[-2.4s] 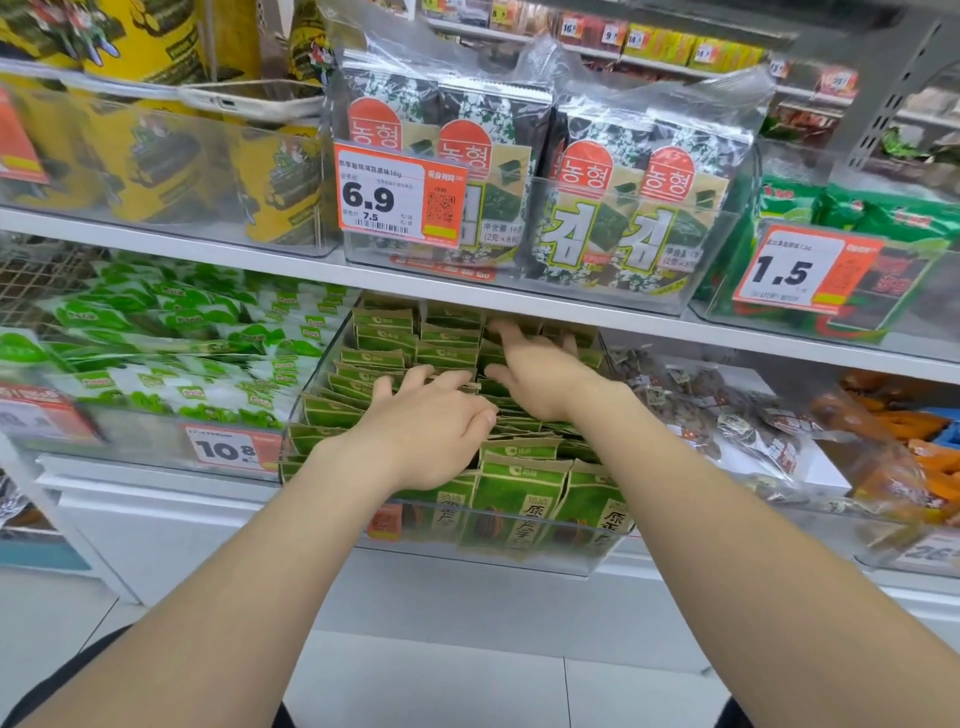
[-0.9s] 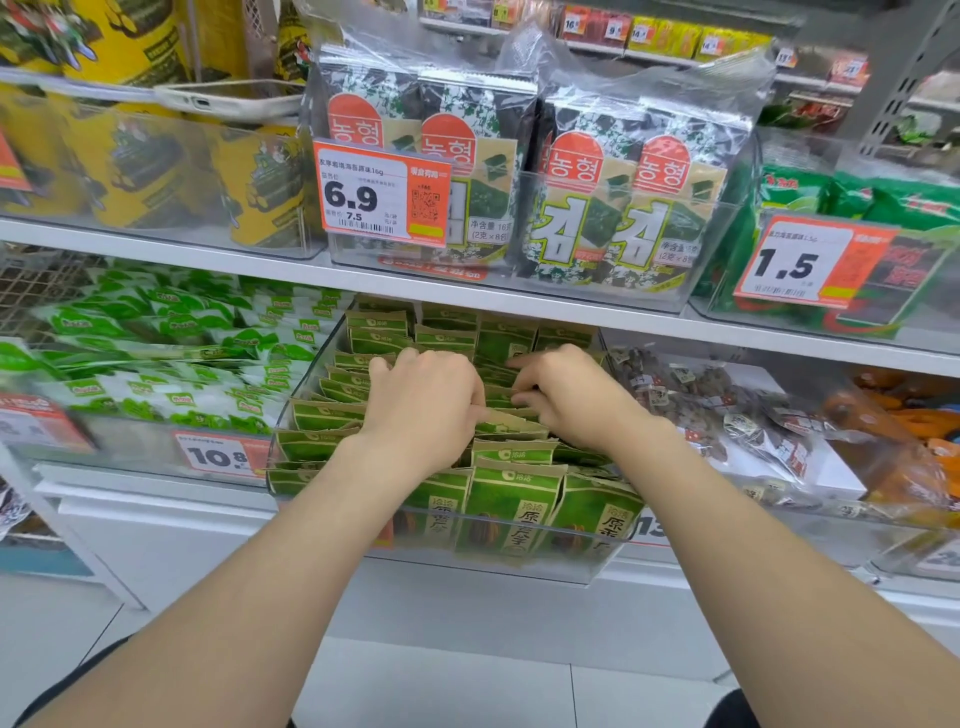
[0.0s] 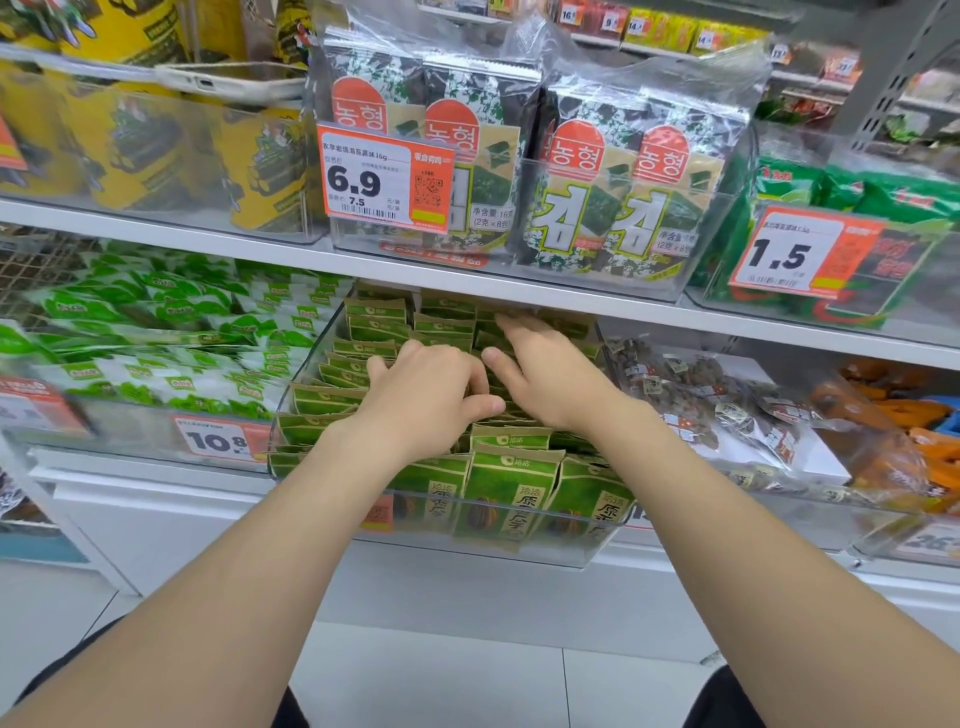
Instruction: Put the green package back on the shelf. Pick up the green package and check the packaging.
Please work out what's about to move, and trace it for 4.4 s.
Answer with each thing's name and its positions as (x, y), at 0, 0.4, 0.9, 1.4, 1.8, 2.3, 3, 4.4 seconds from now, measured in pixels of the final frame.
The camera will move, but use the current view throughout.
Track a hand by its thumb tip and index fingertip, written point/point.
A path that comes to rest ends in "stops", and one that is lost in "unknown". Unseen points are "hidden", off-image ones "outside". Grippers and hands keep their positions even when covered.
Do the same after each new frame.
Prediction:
green sunflower seed packet: hidden hidden (516, 339) (522, 364) (565, 371) (566, 374) (576, 312) (503, 465)
left hand: (502, 394)/(481, 401) (496, 394)/(470, 361) (460, 352)/(469, 327) (492, 287)/(507, 284) (609, 286)/(563, 300) (569, 295)/(585, 298) (600, 328)/(560, 324) (489, 352)/(517, 361)
right hand: (488, 352)/(497, 327) (491, 333)/(501, 358) (570, 343)/(543, 333) (558, 283)/(550, 263) (603, 285)/(568, 301) (599, 305)/(589, 313) (590, 331)/(599, 368) (557, 411)/(542, 427)

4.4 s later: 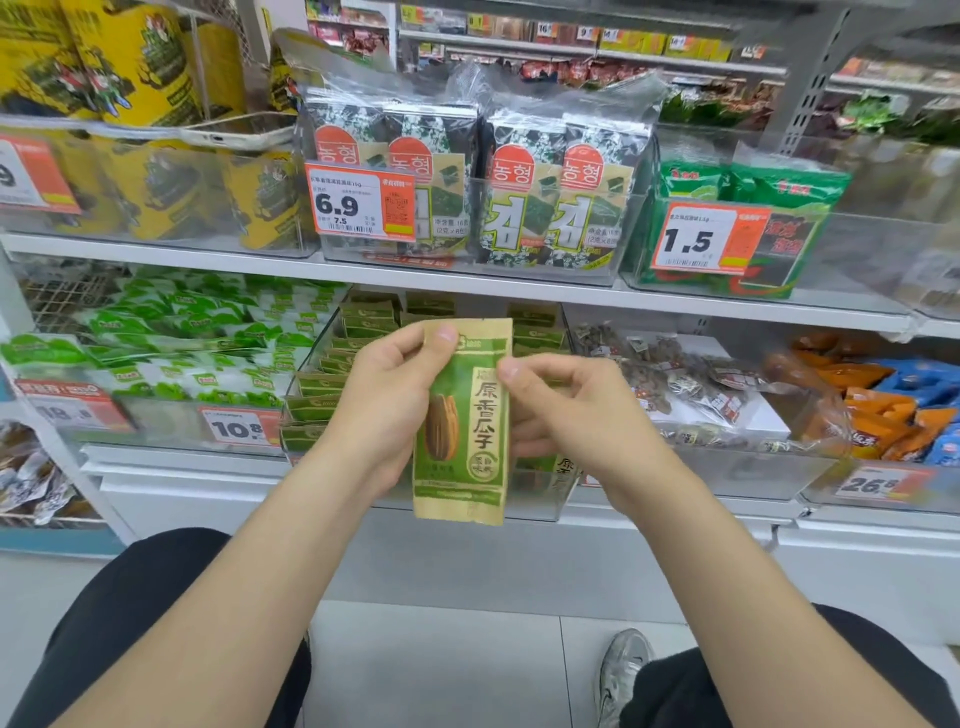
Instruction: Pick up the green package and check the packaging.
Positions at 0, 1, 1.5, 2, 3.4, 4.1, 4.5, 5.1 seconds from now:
green sunflower seed packet: (462, 420) (499, 407) (481, 401) (493, 320) (512, 389) (531, 329) (477, 331) (466, 326)
left hand: (447, 333)/(472, 339) (464, 327)/(487, 336) (454, 323)/(466, 332) (491, 347)/(484, 339) (473, 375)/(507, 366) (436, 361)/(437, 338) (483, 409)/(449, 355) (469, 436)/(447, 365)
right hand: (499, 373)/(492, 389) (483, 345)/(502, 353) (460, 371)/(492, 371) (504, 323)/(509, 360) (555, 320)/(544, 343) (554, 338)/(579, 337) (531, 363)/(488, 315) (484, 341)/(487, 312)

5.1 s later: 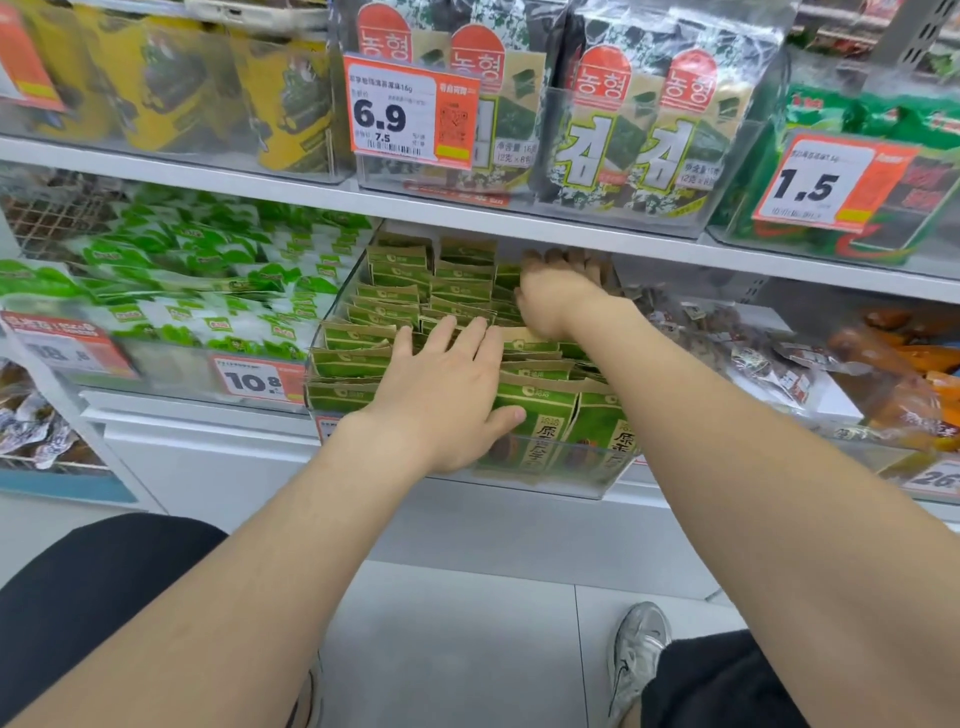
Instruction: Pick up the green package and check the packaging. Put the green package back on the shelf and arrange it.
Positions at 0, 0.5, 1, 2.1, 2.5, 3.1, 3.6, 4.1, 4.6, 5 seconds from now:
green sunflower seed packet: (603, 435) (603, 435) (603, 435) (592, 399) (630, 365) (635, 404) (625, 400) (609, 355) (624, 271) (628, 291)
left hand: (521, 404)/(494, 322) (520, 400)/(484, 324) (511, 424)/(560, 323) (548, 398)/(529, 313) (573, 380)/(531, 322) (658, 339)/(663, 310) (663, 323)/(639, 348) (620, 287)/(613, 303) (676, 351)/(625, 292) (635, 348)/(608, 307)
right hand: (530, 297)/(534, 265) (484, 287)/(507, 279) (599, 313)/(571, 315) (601, 367)/(622, 365) (663, 320)/(672, 312) (679, 289)/(682, 289) (661, 304)/(643, 321) (610, 384)/(628, 341) (650, 329)/(645, 358) (658, 332)/(658, 361)

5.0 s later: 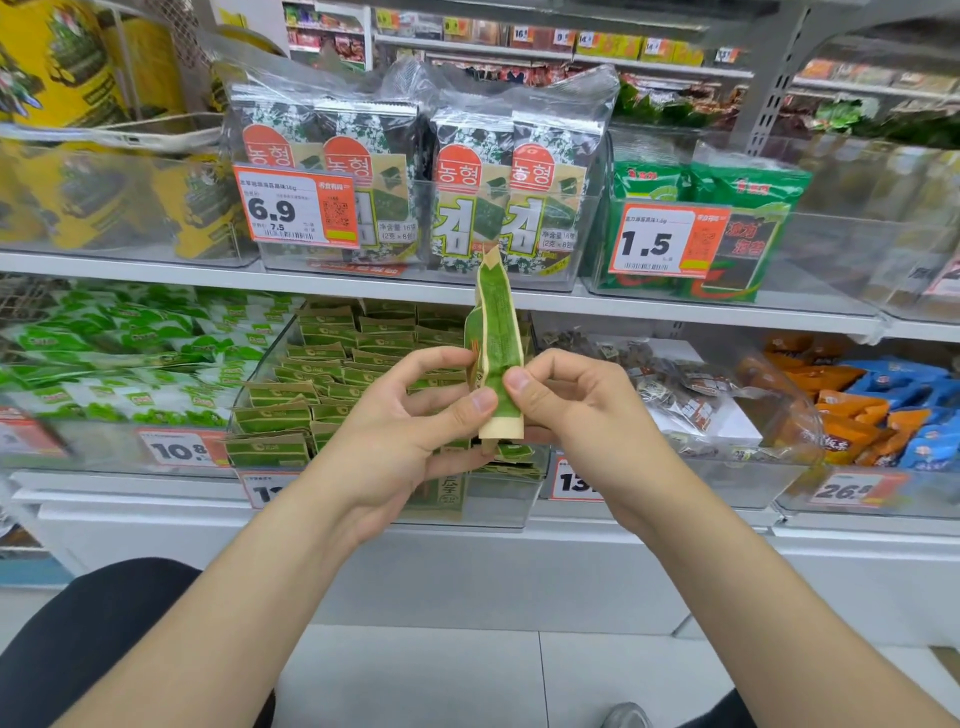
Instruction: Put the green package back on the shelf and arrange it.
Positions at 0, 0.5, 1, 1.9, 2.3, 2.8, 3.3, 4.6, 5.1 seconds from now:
green sunflower seed packet: (497, 345) (452, 407) (488, 434) (518, 442) (485, 428) (522, 342) (536, 367) (602, 364) (536, 400)
left hand: (485, 398)/(477, 361) (468, 385)/(443, 357) (459, 367)/(466, 376) (490, 385)/(501, 383) (463, 362)/(465, 378) (506, 399)/(503, 358) (502, 400)/(528, 389) (489, 412)/(483, 398) (490, 389)/(483, 396)
right hand: (514, 381)/(516, 407) (483, 455)/(485, 438) (538, 358)/(512, 377) (515, 357)/(506, 387) (481, 451)/(501, 414) (522, 359)/(509, 393) (551, 327)/(573, 320) (592, 336)/(592, 308) (526, 382)/(525, 356)

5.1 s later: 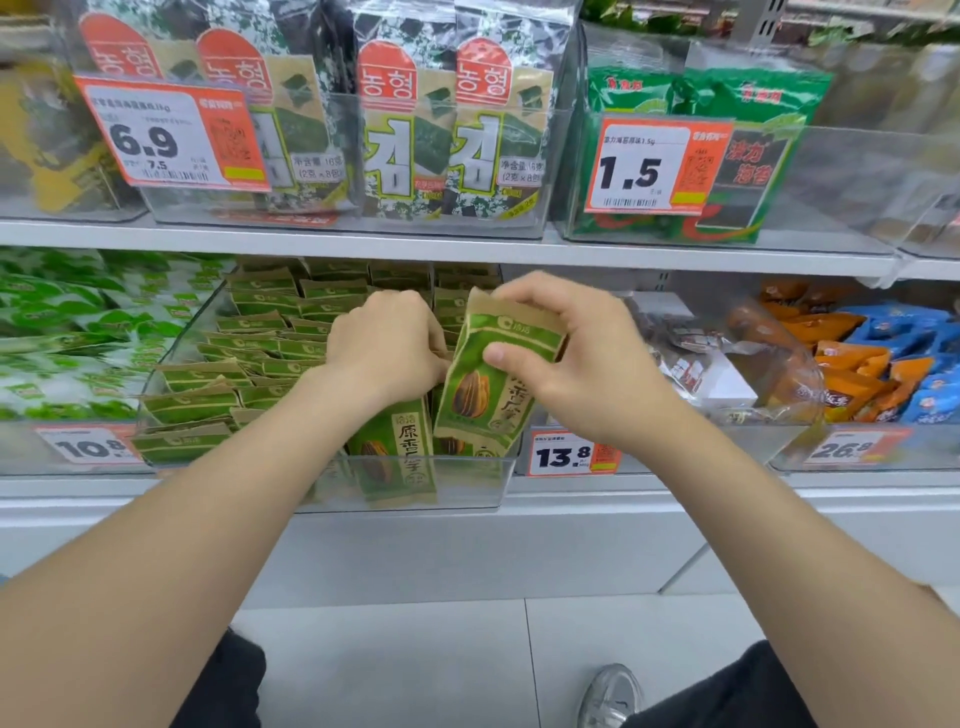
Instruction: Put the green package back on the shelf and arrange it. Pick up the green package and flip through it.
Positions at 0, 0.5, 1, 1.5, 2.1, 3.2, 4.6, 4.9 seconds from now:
green sunflower seed packet: (495, 375) (447, 442) (449, 469) stops
green sunflower seed packet: hidden hidden (476, 387) (527, 301) (473, 378) (462, 384) (501, 337) (508, 374)
left hand: (452, 359)/(445, 367) (431, 373)/(426, 389) (450, 410)/(466, 400) (375, 338)/(409, 332) (442, 302)/(419, 284) (442, 288)/(464, 333) (468, 352)/(500, 348) (473, 337)/(506, 355)
right hand: (488, 350)/(486, 319) (470, 361)/(483, 395) (474, 384)/(476, 363) (590, 227)/(574, 217) (543, 265)/(491, 308) (449, 364)/(472, 329) (511, 314)/(496, 315) (563, 284)/(526, 294)

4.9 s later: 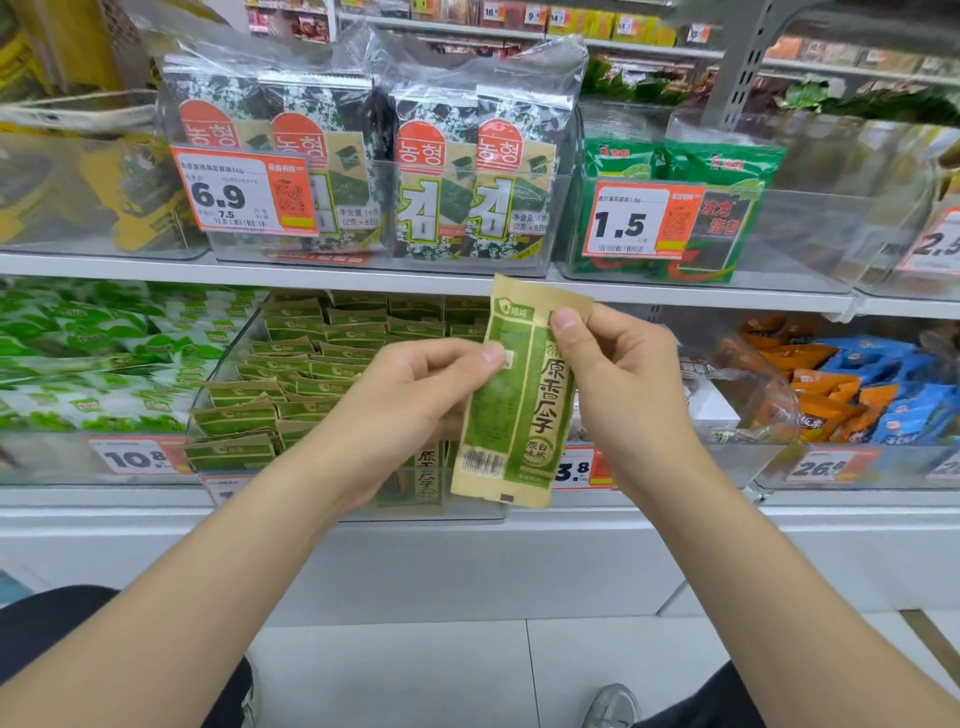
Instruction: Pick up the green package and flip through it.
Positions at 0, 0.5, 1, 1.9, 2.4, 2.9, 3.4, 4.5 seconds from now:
green sunflower seed packet: (519, 392) (504, 394) (466, 419) (462, 337) (507, 322) (544, 347) (576, 316) (490, 396)
left hand: (491, 360)/(517, 376) (478, 343)/(505, 338) (467, 317)/(481, 332) (434, 288)/(453, 298) (495, 370)/(489, 339) (518, 402)/(535, 359) (485, 426)/(469, 412) (469, 451)/(463, 449)
right hand: (565, 317)/(535, 325) (548, 320)/(524, 348) (502, 348)/(482, 336) (466, 395)/(502, 384) (516, 343)/(515, 381) (506, 357)/(575, 302) (609, 286)/(635, 281) (482, 401)/(479, 381)

